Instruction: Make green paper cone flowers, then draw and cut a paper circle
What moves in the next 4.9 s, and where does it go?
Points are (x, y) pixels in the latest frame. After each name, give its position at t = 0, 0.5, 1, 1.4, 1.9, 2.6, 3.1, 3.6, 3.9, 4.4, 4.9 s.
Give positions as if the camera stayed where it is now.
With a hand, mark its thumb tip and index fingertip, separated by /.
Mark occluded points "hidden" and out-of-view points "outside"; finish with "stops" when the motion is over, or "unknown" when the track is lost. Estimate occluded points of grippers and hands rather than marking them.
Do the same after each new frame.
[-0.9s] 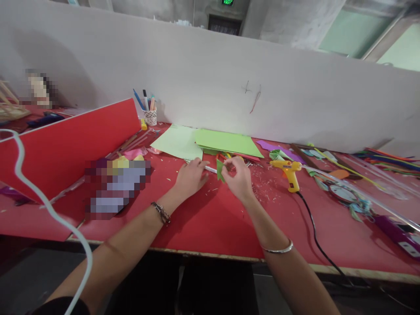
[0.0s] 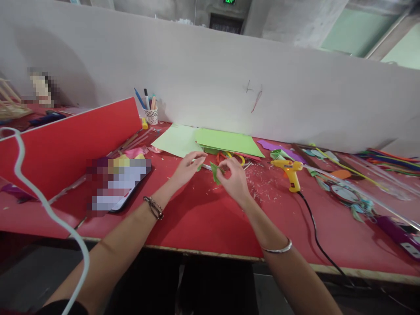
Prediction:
small folded green paper: (215, 172) (215, 176) (213, 177) (214, 177) (212, 176) (211, 176) (209, 177) stops
left hand: (203, 158)/(206, 157) (212, 170)/(214, 173) (212, 171)/(213, 176) (212, 170)/(213, 175) (211, 168)/(213, 169) (210, 166)/(213, 169) (211, 166)/(213, 168) (210, 163)/(212, 168) (209, 163)/(210, 166) stops
right hand: (220, 170)/(219, 171) (218, 171)/(215, 170) (214, 171)/(214, 174) (216, 172)/(214, 171) (216, 171)/(214, 172) (215, 172)/(215, 173) (214, 172)/(213, 174) (211, 172)/(213, 182) stops

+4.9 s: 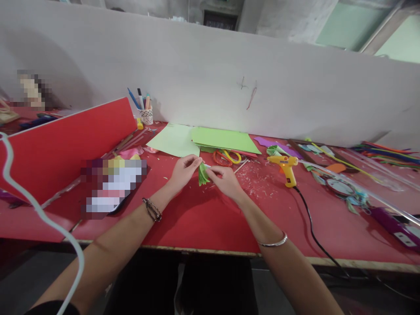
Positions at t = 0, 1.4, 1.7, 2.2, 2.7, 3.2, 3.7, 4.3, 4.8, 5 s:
left hand: (203, 159)/(203, 166) (188, 153)/(192, 155) (194, 156)/(189, 162) (192, 153)/(190, 161) (183, 151)/(183, 157) (185, 151)/(183, 156) (182, 152)/(187, 155) (203, 160)/(204, 163) (206, 164)/(205, 168) (207, 165)/(204, 170)

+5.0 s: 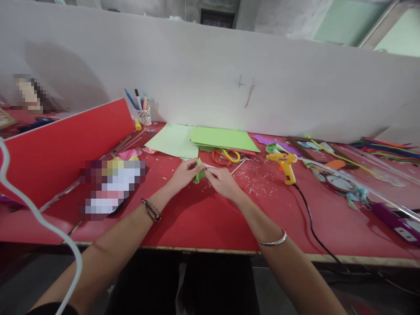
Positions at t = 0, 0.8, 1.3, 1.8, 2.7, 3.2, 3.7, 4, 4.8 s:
small folded green paper: (199, 171) (207, 165) (207, 162) (207, 164) (213, 166) (208, 169) (203, 173) stops
left hand: (206, 164)/(203, 170) (209, 170)/(208, 170) (202, 165)/(207, 159) (204, 166)/(210, 158) (177, 167)/(167, 156) (196, 162)/(195, 151) (205, 168)/(206, 171) (204, 167)/(206, 164) (205, 171)/(207, 167)
right hand: (206, 172)/(212, 183) (211, 167)/(217, 178) (210, 165)/(206, 169) (210, 164)/(207, 165) (216, 163)/(217, 171) (212, 166)/(211, 172) (207, 172)/(204, 174) (207, 169)/(204, 167) (207, 173)/(203, 174)

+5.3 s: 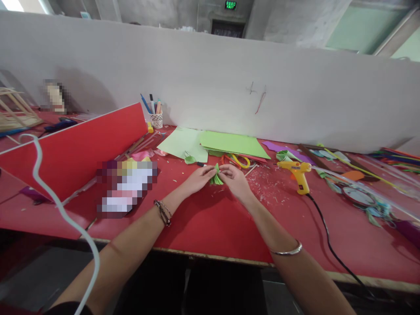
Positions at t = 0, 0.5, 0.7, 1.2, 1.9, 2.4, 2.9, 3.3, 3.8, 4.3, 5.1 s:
small folded green paper: (217, 176) (221, 178) (221, 177) (216, 175) (216, 169) (212, 172) (214, 166) stops
left hand: (217, 170)/(220, 171) (218, 171)/(218, 174) (220, 174)/(218, 169) (215, 170)/(214, 164) (217, 171)/(217, 166) (214, 166)/(214, 171) (218, 169)/(217, 169) (218, 171)/(215, 179) (219, 170)/(214, 179) stops

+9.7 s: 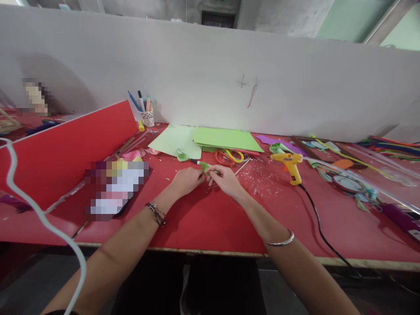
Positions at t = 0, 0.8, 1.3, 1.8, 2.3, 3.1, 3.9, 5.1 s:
small folded green paper: (205, 167) (207, 167) (207, 166) (206, 166) (208, 164) (206, 177) (206, 175) (203, 172)
left hand: (204, 176)/(199, 180) (208, 173)/(205, 174) (193, 163)/(187, 163) (170, 163)/(160, 150) (210, 175)/(208, 171) (204, 180)/(204, 180) (204, 178)/(204, 178) (205, 172)/(205, 171)
right hand: (210, 174)/(206, 174) (212, 173)/(209, 173) (214, 172)/(211, 172) (213, 172)/(211, 173) (213, 168)/(211, 168) (210, 182)/(210, 184) (211, 178)/(207, 181) (207, 173)/(206, 173)

